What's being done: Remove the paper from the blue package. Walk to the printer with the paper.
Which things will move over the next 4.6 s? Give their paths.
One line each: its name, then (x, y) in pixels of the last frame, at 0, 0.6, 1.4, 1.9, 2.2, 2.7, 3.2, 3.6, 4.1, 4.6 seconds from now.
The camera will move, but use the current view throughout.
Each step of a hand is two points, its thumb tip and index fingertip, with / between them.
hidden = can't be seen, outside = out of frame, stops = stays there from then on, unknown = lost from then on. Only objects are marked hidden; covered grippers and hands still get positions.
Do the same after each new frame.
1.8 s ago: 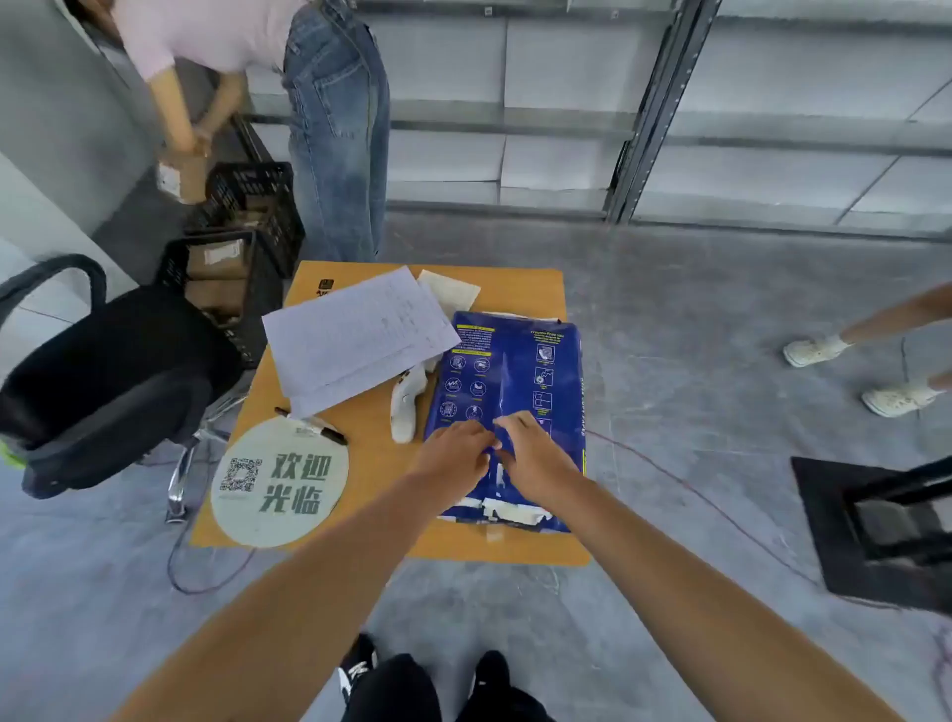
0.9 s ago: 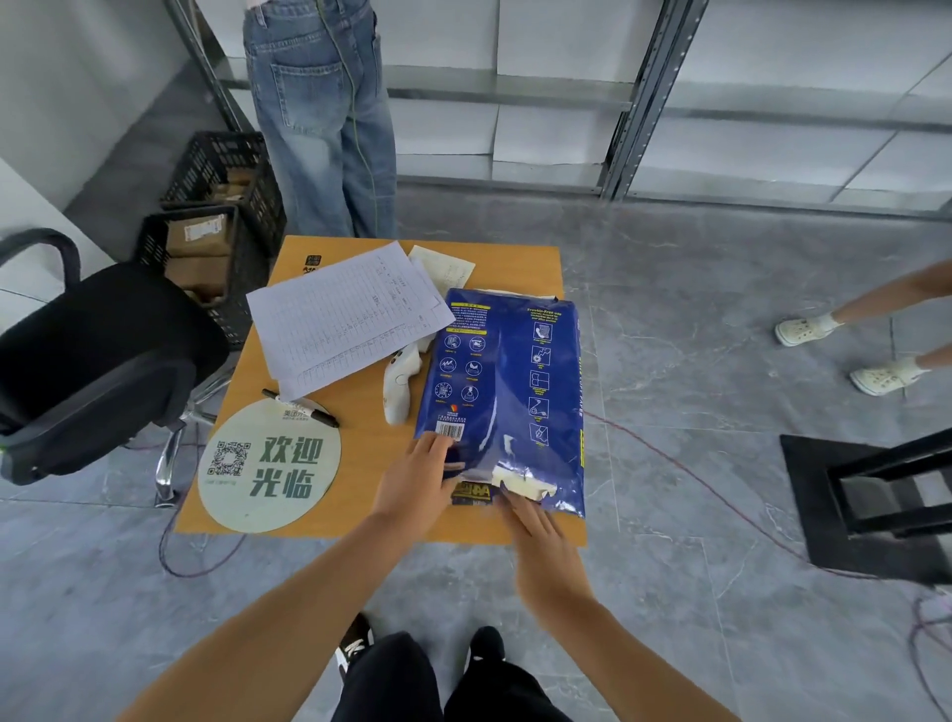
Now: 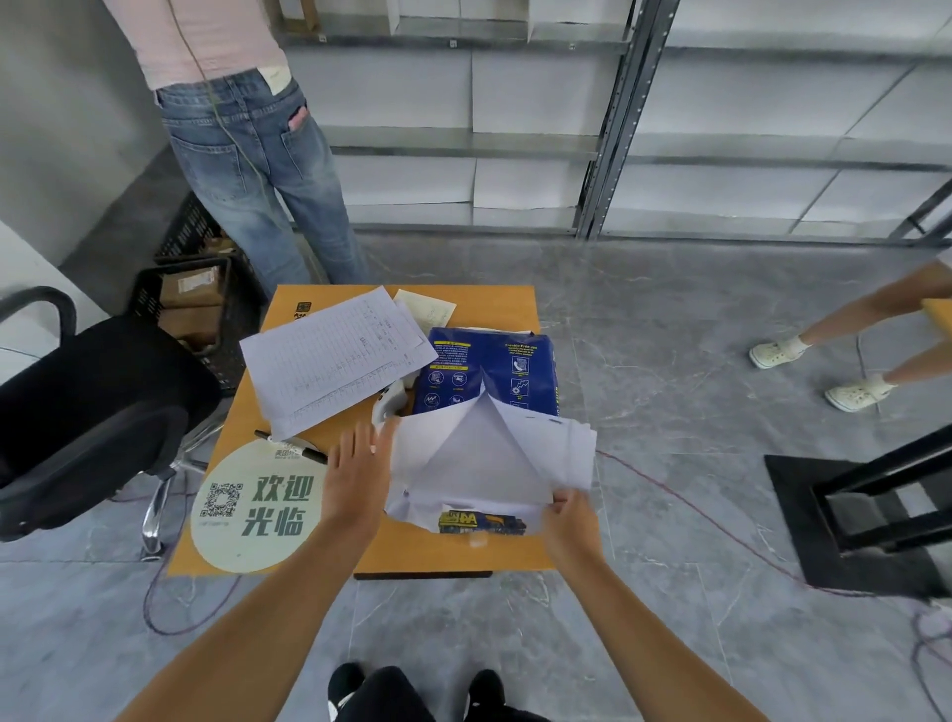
stack of blank white paper: (482, 457) (482, 451) (485, 450) (483, 458) (484, 481) (488, 507) (484, 538) (454, 664) outside hidden
left hand: (368, 488)/(380, 431) (401, 501)/(409, 513) (395, 494)/(402, 514) (409, 499)/(412, 514) (411, 520)/(413, 529) (438, 548)/(443, 550) (442, 537)/(435, 512) (402, 645)/(413, 638) outside unknown
right hand: (558, 517)/(545, 513) (573, 503)/(550, 493) (554, 508)/(565, 503) (546, 502)/(549, 513) (549, 534)/(551, 549) (542, 551)/(534, 552) (529, 541)/(525, 530) (522, 670)/(519, 654) unknown

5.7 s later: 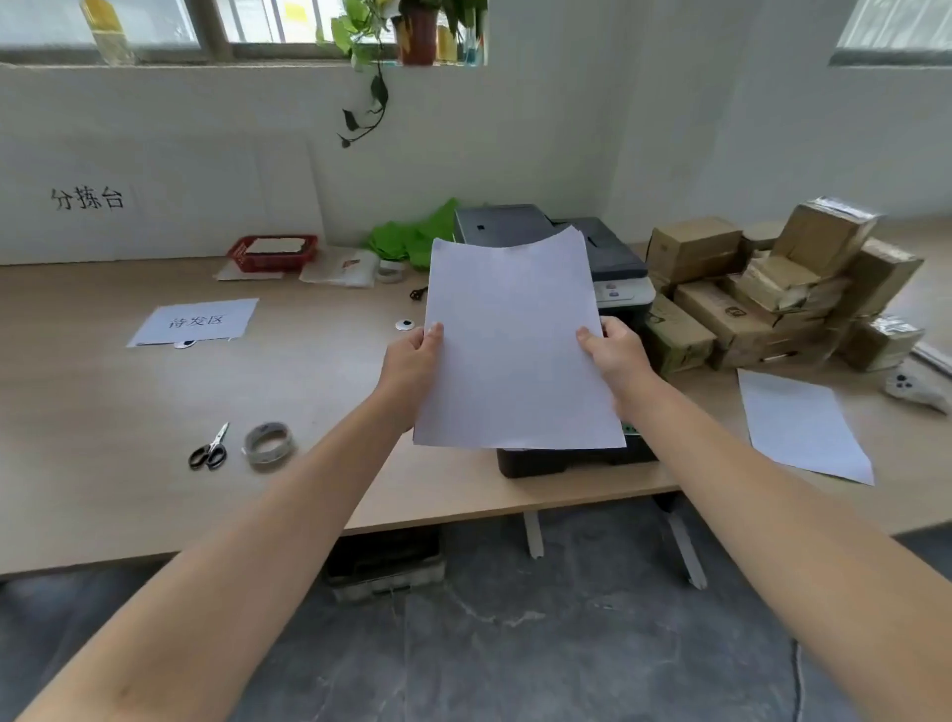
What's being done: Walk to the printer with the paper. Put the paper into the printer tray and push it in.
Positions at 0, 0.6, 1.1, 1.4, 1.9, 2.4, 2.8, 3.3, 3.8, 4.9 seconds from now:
stack of blank white paper: (515, 336) (625, 412) (593, 393) (590, 390) (586, 383) (577, 381) stops
black printer paper tray: (573, 459) (573, 459) (573, 459) (573, 459) (573, 459) (573, 459) (573, 459) (573, 459) (573, 459) (567, 432)
left hand: (439, 325)/(457, 344) (559, 410)/(569, 429) (542, 400)/(549, 416) (540, 400)/(545, 414) (538, 390)/(542, 403) (530, 378)/(528, 384) (557, 427)/(531, 392) (531, 413)/(524, 405) (528, 424)/(530, 417) (554, 446)/(547, 449)
right hand: (582, 327)/(577, 325) (663, 410)/(659, 413) (630, 397)/(627, 405) (624, 395)/(620, 401) (621, 385)/(616, 393) (603, 388)/(604, 371) (596, 426)/(595, 387) (625, 409)/(626, 404) (628, 410)/(625, 405) (653, 428)/(673, 424)

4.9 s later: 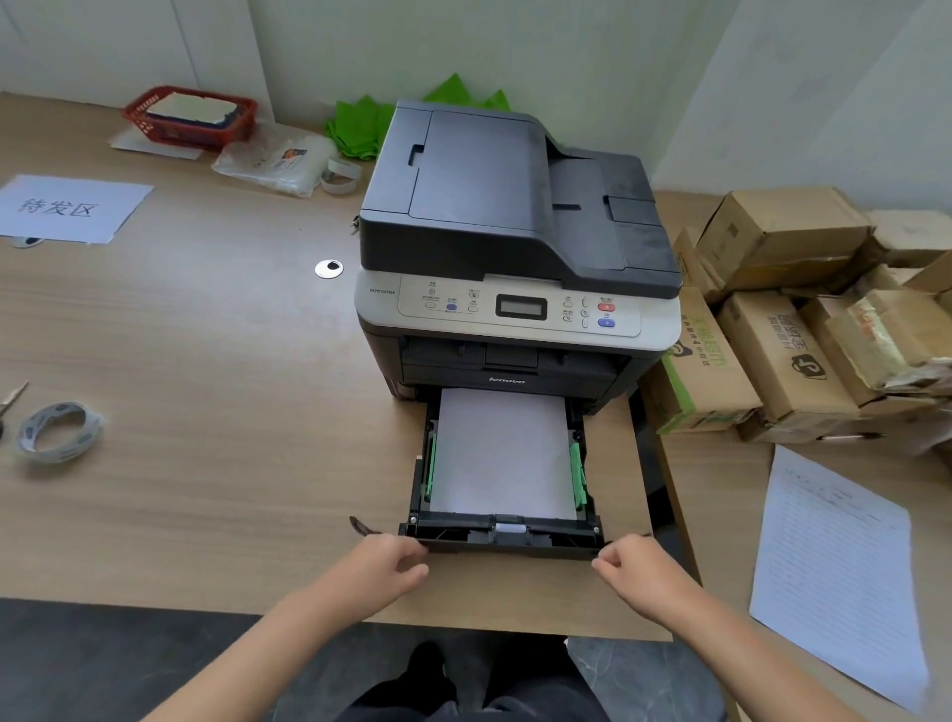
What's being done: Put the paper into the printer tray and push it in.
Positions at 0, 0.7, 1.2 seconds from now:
black printer paper tray: (503, 476) (504, 412) (501, 402)
left hand: (427, 563)/(427, 549) (438, 430)/(436, 436) (446, 409)/(440, 410)
right hand: (598, 559)/(624, 584) (590, 443)/(577, 435) (576, 428)/(569, 411)

